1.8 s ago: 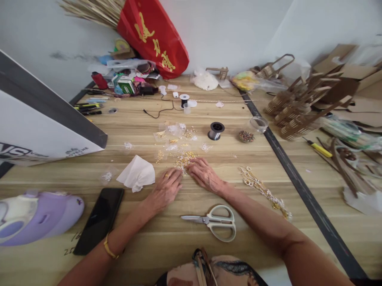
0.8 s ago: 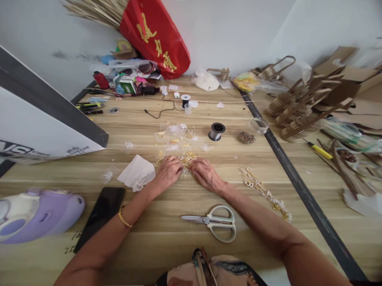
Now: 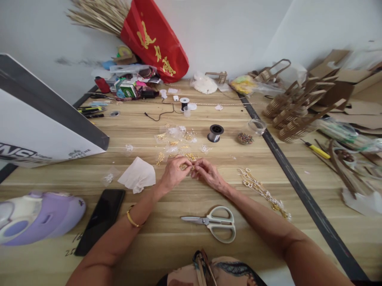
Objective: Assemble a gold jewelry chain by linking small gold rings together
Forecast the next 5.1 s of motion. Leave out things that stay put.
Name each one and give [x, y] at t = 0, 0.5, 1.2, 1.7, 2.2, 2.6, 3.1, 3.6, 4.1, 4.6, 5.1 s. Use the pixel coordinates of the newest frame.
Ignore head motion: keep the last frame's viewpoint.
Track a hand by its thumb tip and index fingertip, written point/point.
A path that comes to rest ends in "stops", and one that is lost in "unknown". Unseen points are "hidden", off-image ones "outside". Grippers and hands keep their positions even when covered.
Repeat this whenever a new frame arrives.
thin gold chain piece: [193, 166] [195, 167] [193, 174] [190, 174] [190, 175] [192, 176] [192, 174] [187, 170] stops
left hand: [190, 166]/[192, 167] [190, 168]/[194, 167] [189, 179]/[192, 179] [195, 180]/[197, 169] [194, 180]/[192, 180] [195, 179]/[193, 179] [192, 177]/[191, 177] [188, 171]/[186, 171] [186, 169]/[185, 169] [188, 169]/[186, 170] [188, 171]/[187, 171]
right hand: [197, 167]/[196, 169] [198, 166]/[197, 168] [195, 174]/[194, 175] [193, 179]/[190, 178] [192, 179]/[190, 179] [194, 176]/[192, 176] [214, 172]/[213, 173] [193, 169]/[192, 171] [190, 168]/[190, 169] [190, 170]/[191, 172] [189, 172]/[190, 173]

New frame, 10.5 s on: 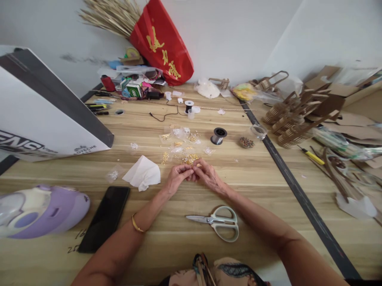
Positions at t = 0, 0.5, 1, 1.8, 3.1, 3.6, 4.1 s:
thin gold chain piece: [193, 170] [192, 169] [192, 168] [192, 168] [203, 167] [205, 174] [203, 173]
left hand: [195, 171]/[195, 173] [193, 169]/[191, 171] [193, 168]/[191, 170] [193, 167]/[191, 169] [204, 168]/[199, 169] [209, 174]/[205, 176] [205, 173]/[202, 174]
right hand: [194, 168]/[193, 169] [203, 170]/[198, 163] [254, 211]/[258, 192] [193, 175]/[198, 159] [211, 169]/[208, 171] [210, 179]/[202, 168] [204, 177]/[200, 173]

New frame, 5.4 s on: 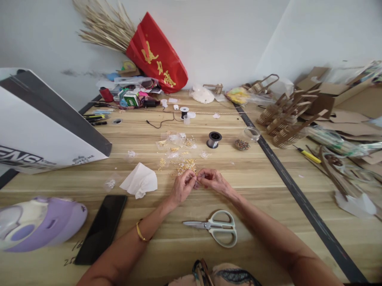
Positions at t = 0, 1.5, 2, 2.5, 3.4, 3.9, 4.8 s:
thin gold chain piece: [197, 178] [201, 175] [203, 177] [200, 178] [200, 178] [200, 181] [208, 182]
left hand: [198, 178]/[197, 180] [200, 179]/[199, 181] [202, 180]/[202, 182] [200, 177]/[199, 180] [201, 178]/[202, 183] [204, 185]/[200, 185] [212, 186]/[209, 186]
right hand: [197, 179]/[198, 181] [206, 168]/[207, 171] [207, 171]/[208, 174] [202, 180]/[203, 182] [200, 176]/[202, 180] [201, 180]/[200, 181] [210, 182]/[209, 183]

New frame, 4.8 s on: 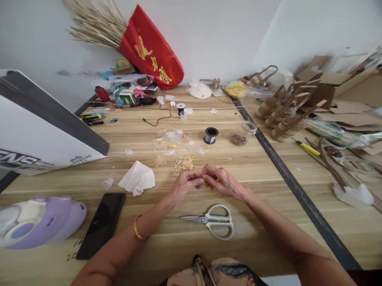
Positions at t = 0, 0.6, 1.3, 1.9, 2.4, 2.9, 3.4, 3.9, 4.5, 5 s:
left hand: [206, 181]/[204, 182] [201, 178]/[198, 182] [197, 176]/[195, 178] [199, 177]/[197, 179] [199, 179]/[199, 181] [197, 184]/[199, 186] [197, 179]/[194, 184] [196, 179]/[195, 185] [195, 177]/[195, 182] [195, 176]/[194, 181]
right hand: [204, 177]/[204, 179] [205, 168]/[205, 170] [197, 177]/[195, 174] [198, 176]/[196, 175] [198, 175]/[198, 177] [198, 177]/[200, 180] stops

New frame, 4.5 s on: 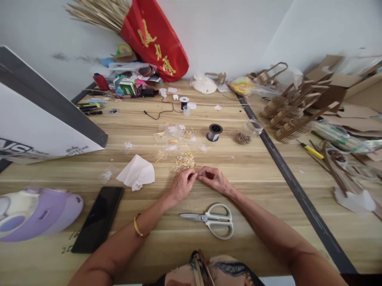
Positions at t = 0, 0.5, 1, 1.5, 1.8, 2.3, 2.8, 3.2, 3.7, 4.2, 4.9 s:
left hand: [197, 175]/[196, 180] [197, 173]/[196, 179] [197, 172]/[195, 178] [196, 170]/[197, 174] [201, 178]/[201, 170] [201, 180]/[203, 182] [196, 182]/[199, 184] [194, 182]/[196, 184] [194, 183]/[197, 185] [195, 184]/[197, 186] [193, 186]/[193, 190]
right hand: [199, 178]/[199, 179] [199, 178]/[199, 179] [200, 177]/[200, 178] [201, 174]/[202, 176] [202, 173]/[202, 174] stops

